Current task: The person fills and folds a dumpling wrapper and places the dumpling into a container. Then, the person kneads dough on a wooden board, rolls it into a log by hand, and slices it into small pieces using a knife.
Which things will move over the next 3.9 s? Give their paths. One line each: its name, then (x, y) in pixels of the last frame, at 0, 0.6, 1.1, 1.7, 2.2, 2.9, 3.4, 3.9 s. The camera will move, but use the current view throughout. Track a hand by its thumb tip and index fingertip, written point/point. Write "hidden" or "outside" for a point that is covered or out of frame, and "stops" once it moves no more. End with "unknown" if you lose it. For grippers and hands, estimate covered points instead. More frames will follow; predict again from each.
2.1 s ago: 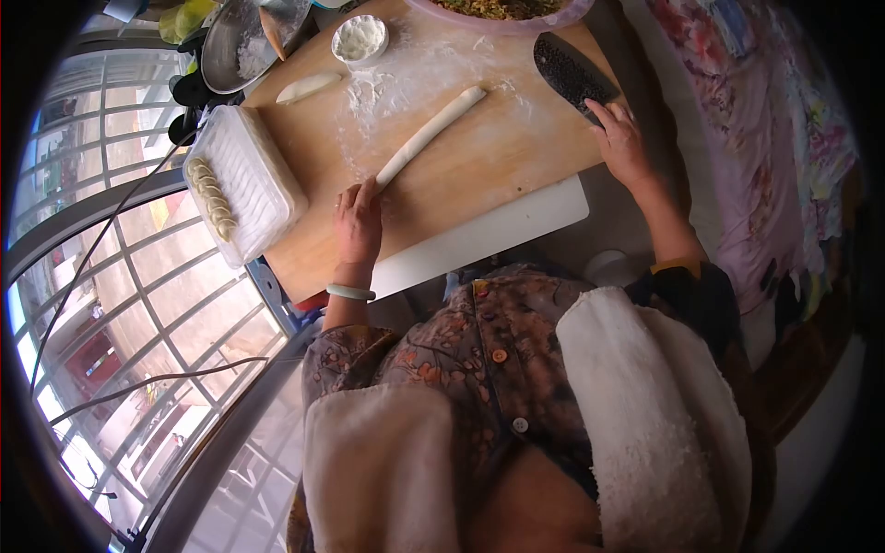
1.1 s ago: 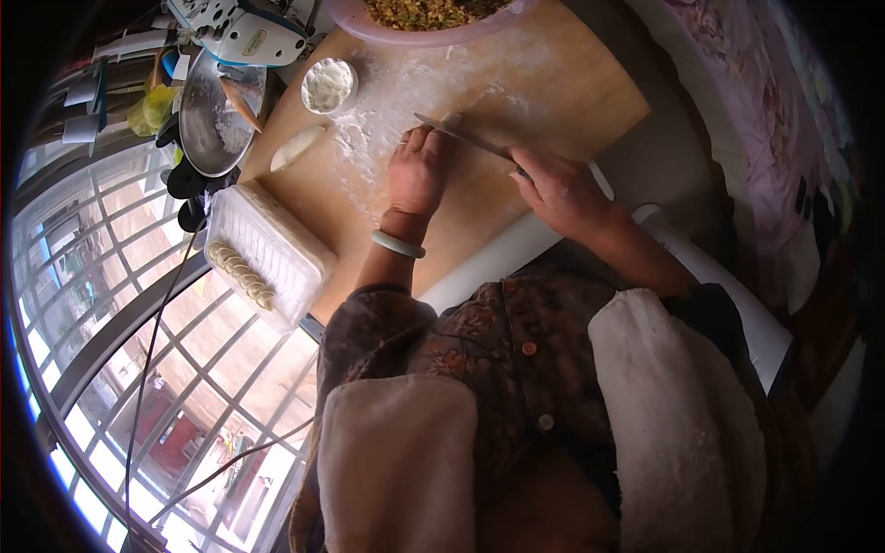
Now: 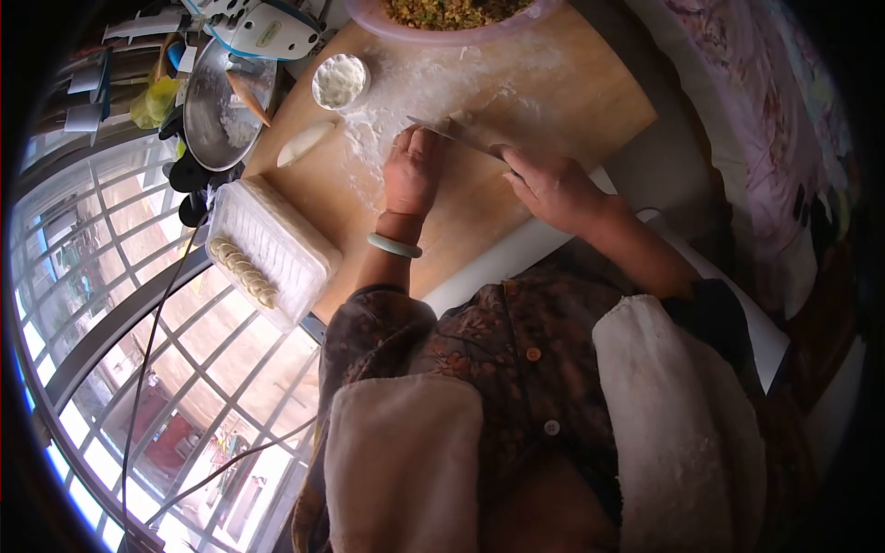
dark kitchen cleaver: (463, 141) (452, 134) (462, 153) (457, 149) (445, 162) (434, 153) (452, 181) (447, 158)
long dough log: (429, 141) (428, 139) (437, 154) (438, 155) (425, 160) (432, 169) (435, 176) (424, 170)
left hand: (435, 143)/(433, 133) (438, 142)/(437, 131) (448, 157)/(450, 140) (455, 163)/(454, 140) (432, 166)/(433, 150) (437, 180)/(433, 168) (447, 185)/(448, 159) (423, 183)/(421, 169)
right hand: (512, 180)/(505, 152) (499, 167)/(497, 153) (510, 189)/(504, 166) (513, 185)/(502, 170) (497, 194)/(486, 172) (484, 193)/(475, 170) (501, 215)/(491, 192) (485, 196)/(476, 171)

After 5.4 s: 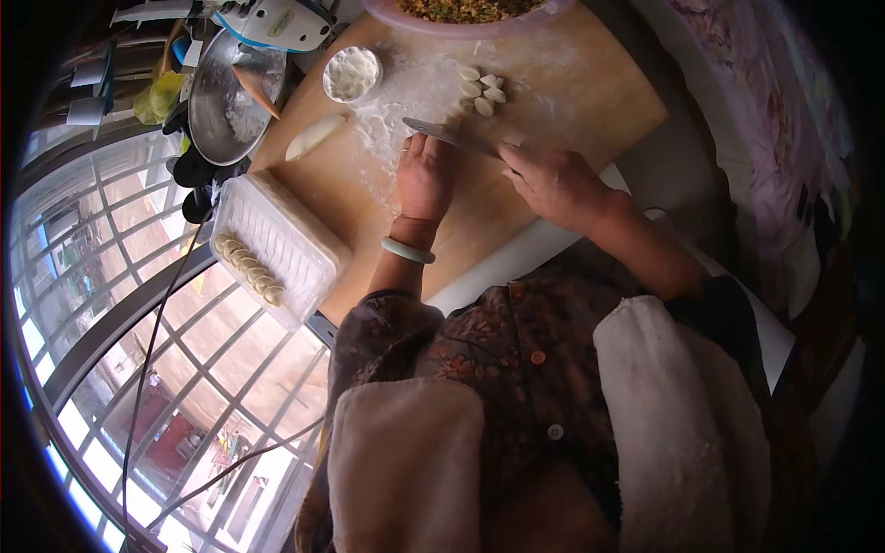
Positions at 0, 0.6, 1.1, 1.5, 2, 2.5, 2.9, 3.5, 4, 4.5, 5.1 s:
dark kitchen cleaver: (460, 140) (466, 135) (459, 148) (446, 140) (458, 162) (456, 154) (448, 167) (445, 156) (459, 185) (469, 163) (435, 185)
long dough log: (437, 145) (440, 143) (429, 144) (426, 146) (435, 157) (436, 159) (425, 159) (429, 166) (437, 178) (426, 174) (420, 180)
left hand: (451, 149)/(450, 131) (455, 152)/(457, 131) (435, 150)/(432, 138) (436, 149)/(431, 140) (444, 167)/(446, 150) (451, 169)/(452, 149) (428, 170)/(428, 159) (426, 174)/(423, 167) (448, 188)/(447, 163) (427, 189)/(424, 178) (431, 190)/(428, 174)
right hand: (516, 172)/(505, 152) (522, 165)/(512, 154) (508, 184)/(506, 165) (490, 172)/(488, 154) (505, 197)/(504, 176) (507, 186)/(503, 173) (492, 202)/(491, 181) (485, 183)/(485, 166) (505, 216)/(506, 201) (504, 201)/(505, 177) (488, 211)/(481, 201)

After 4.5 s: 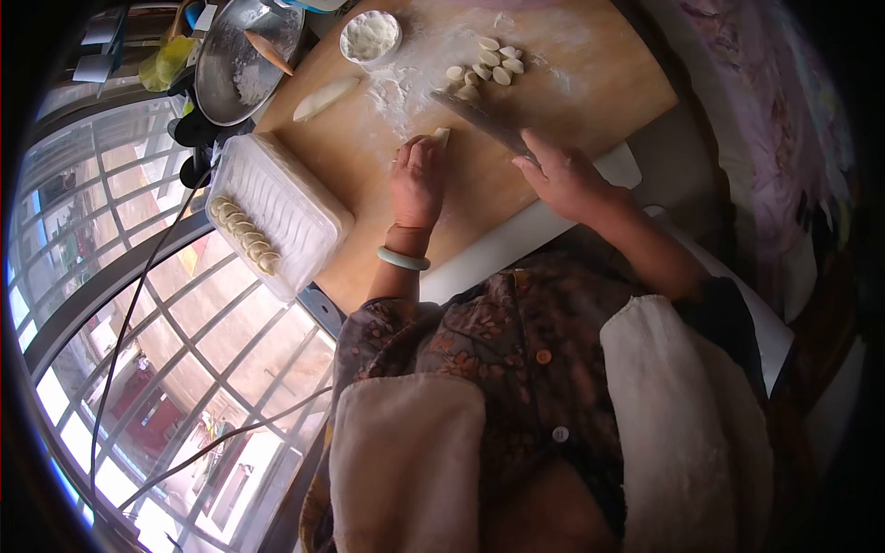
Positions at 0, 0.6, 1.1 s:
dark kitchen cleaver: (487, 124) (450, 145) (468, 109)
right hand: (520, 165)/(522, 141) (503, 174)/(497, 164) (514, 139)/(514, 119)

